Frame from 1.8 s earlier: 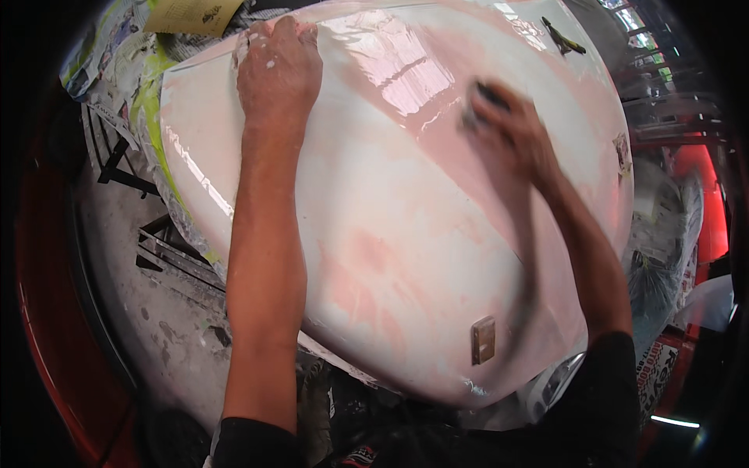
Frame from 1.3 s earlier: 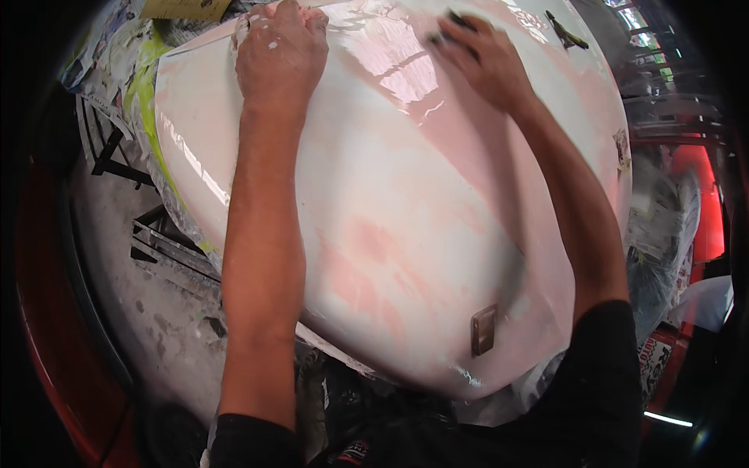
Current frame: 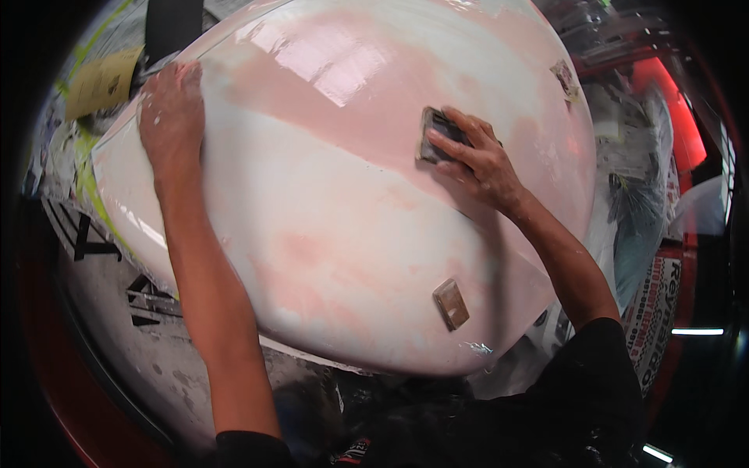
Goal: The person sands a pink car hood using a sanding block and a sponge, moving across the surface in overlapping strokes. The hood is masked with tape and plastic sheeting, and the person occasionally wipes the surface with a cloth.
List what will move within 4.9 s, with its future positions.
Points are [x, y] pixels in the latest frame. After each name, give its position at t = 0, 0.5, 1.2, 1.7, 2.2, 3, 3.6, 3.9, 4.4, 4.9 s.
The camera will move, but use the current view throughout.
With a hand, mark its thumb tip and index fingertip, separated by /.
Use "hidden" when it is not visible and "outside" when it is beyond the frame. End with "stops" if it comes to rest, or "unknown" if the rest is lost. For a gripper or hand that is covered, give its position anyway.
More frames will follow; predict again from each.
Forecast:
dark sanding block wrapped in sandpaper: [442, 137] [469, 132] [525, 125] [541, 141] [543, 160] [561, 259] [562, 297] [571, 290] [559, 318] [554, 327]
left hand: [195, 67]/[174, 67] [192, 66]/[168, 69] [190, 63]/[170, 66] [172, 70]/[148, 70] [167, 73]/[142, 70] [404, 91]/[385, 42] [549, 231]/[555, 185] [558, 279]/[568, 248] [547, 262]/[563, 230] [568, 262]/[577, 236]
right hand: [430, 144]/[421, 116] [465, 140]/[459, 115] [516, 141]/[522, 123] [532, 154]/[539, 138] [534, 175]/[539, 160] [553, 264]/[561, 249] [555, 303]/[563, 291] [562, 297]/[572, 286] [550, 325]/[560, 314] [546, 333]/[556, 322]

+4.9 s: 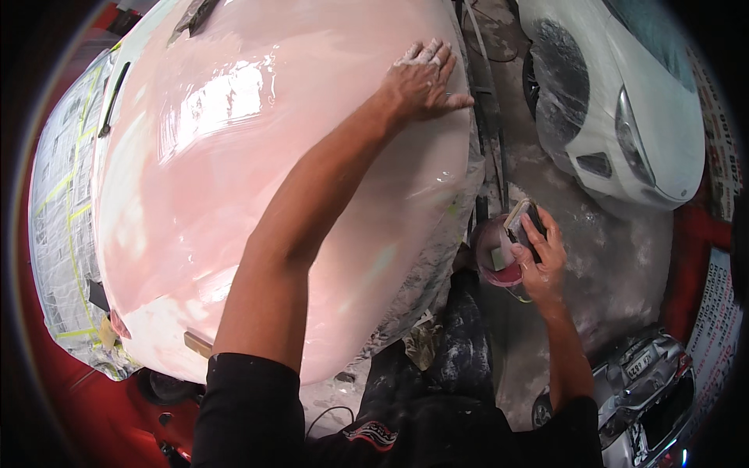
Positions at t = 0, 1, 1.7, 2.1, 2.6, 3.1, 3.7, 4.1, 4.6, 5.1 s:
dark sanding block wrapped in sandpaper: [524, 225] [489, 238] [426, 160] [409, 167] [347, 174] [203, 199] [204, 122] [229, 150] [189, 121] [170, 69]
left hand: [467, 98]/[448, 49] [275, 301]/[241, 229] [310, 212]/[268, 158] [158, 237]/[141, 226] [158, 245]/[137, 238] [160, 234]/[141, 228] [165, 208]/[142, 199] [152, 166]/[134, 163] [146, 170]/[130, 168] [144, 167]/[130, 168]
right hand: [513, 246]/[523, 215] [480, 252]/[480, 222] [431, 187]/[416, 154] [416, 196]/[388, 177] [366, 195]/[332, 184] [229, 218]/[204, 213] [217, 143]/[199, 126] [243, 167]/[218, 152] [196, 132]/[185, 117] [176, 79]/[174, 65]

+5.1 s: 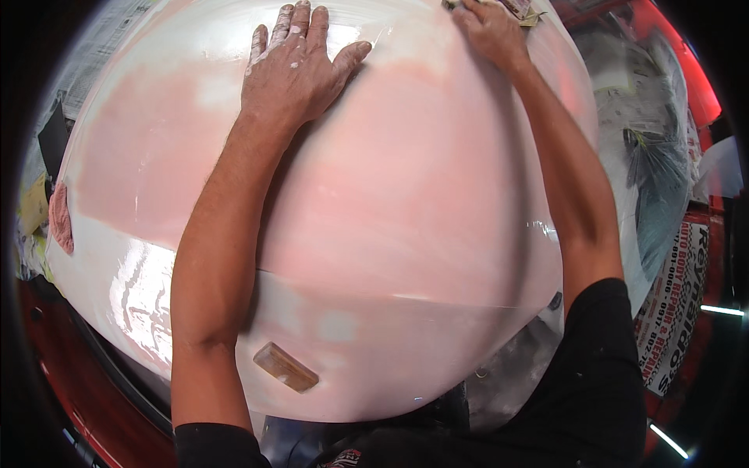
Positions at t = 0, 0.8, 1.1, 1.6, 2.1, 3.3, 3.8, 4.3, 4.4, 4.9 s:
dark sanding block wrapped in sandpaper: [465, 7] [455, 49] [461, 7] [450, 10] [447, 24] [449, 30] [469, 2] outside outside outside
right hand: [460, 23]/[463, 7] [458, 57]/[458, 32] [458, 18]/[461, 4] [452, 20]/[455, 7] [442, 31]/[446, 11] [451, 44]/[452, 20] [467, 11]/outside [462, 5]/outside outside [450, 2]/outside

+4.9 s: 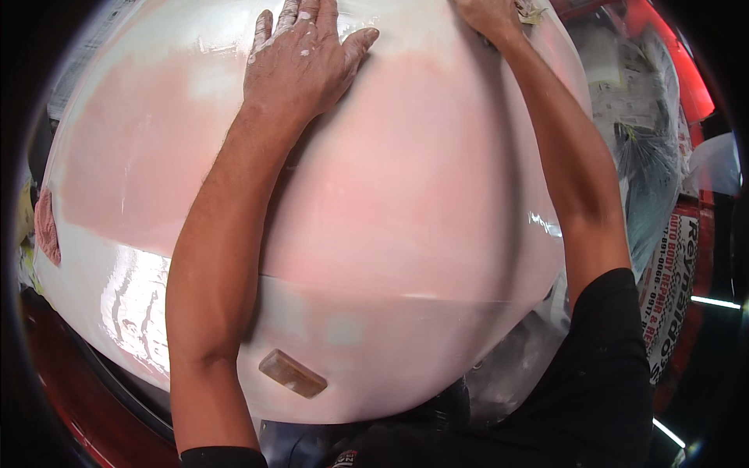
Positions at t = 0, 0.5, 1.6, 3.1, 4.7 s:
dark sanding block wrapped in sandpaper: outside [441, 0] [443, 58] [471, 40] [482, 13]
right hand: outside [444, 10]/[452, 1] [446, 75]/[443, 45] [469, 29]/[470, 9] [477, 21]/[479, 7]

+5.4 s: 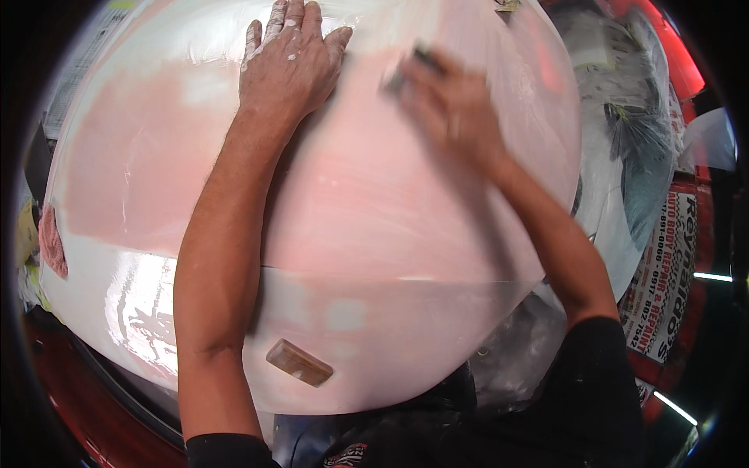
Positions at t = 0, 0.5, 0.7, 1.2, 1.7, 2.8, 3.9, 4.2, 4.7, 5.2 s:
dark sanding block wrapped in sandpaper: [408, 73] [419, 106] [459, 110] [475, 157] [498, 195] [505, 158] [512, 105] [490, 126] [530, 200] [552, 257]
left hand: [336, 32]/[296, 6] [339, 33]/[302, 4] [346, 34]/[309, 3] [335, 39]/[302, 2] [319, 41]/[290, 4] [323, 36]/[295, 1] [329, 36]/outside [320, 39]/[292, 2] [327, 34]/outside [322, 35]/outside
right hand: [409, 101]/[405, 67] [421, 133]/[419, 99] [457, 130]/[454, 98] [472, 169]/[474, 136] [492, 202]/[496, 175] [499, 171]/[504, 142] [503, 129]/[508, 101] [484, 149]/[491, 120] [509, 55]/[513, 43] [539, 269]/[552, 248]

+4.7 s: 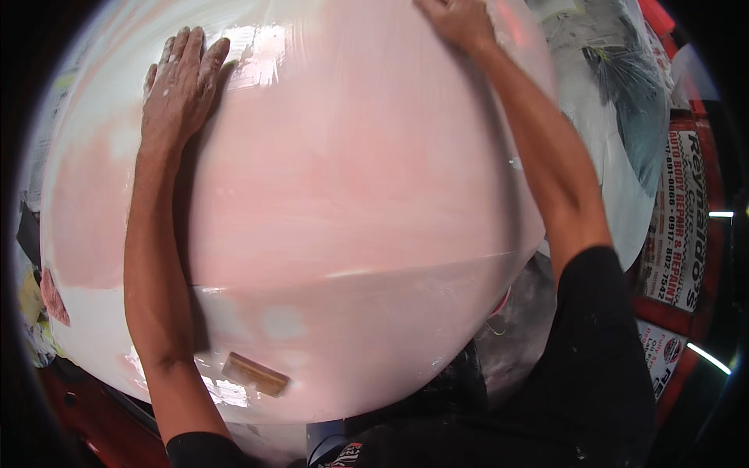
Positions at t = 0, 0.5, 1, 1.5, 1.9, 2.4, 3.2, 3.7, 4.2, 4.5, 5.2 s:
dark sanding block wrapped in sandpaper: [485, 153] [535, 216] [542, 262] [536, 265] [538, 286] [536, 292] [542, 306] [535, 252] [517, 193] [527, 200] [484, 152]
left hand: [219, 55]/[194, 31] [218, 57]/[178, 34] [425, 122]/[407, 52] [506, 137]/[489, 74] [540, 236]/[540, 190] [434, 233]/[427, 167] [538, 231]/[541, 189] [463, 234]/[455, 171] [224, 200]/[185, 156] [313, 90]/[250, 52] [501, 150]/[476, 137]
right hand: [415, 3]/outside [522, 232]/[532, 204] [533, 278]/[543, 257] [524, 282]/[536, 260] [531, 301]/[542, 280] [527, 305]/[537, 284] [531, 318]/[544, 300] [524, 264]/[539, 238] [508, 203]/[517, 176] [517, 210]/[528, 186] [474, 145]/[497, 127]

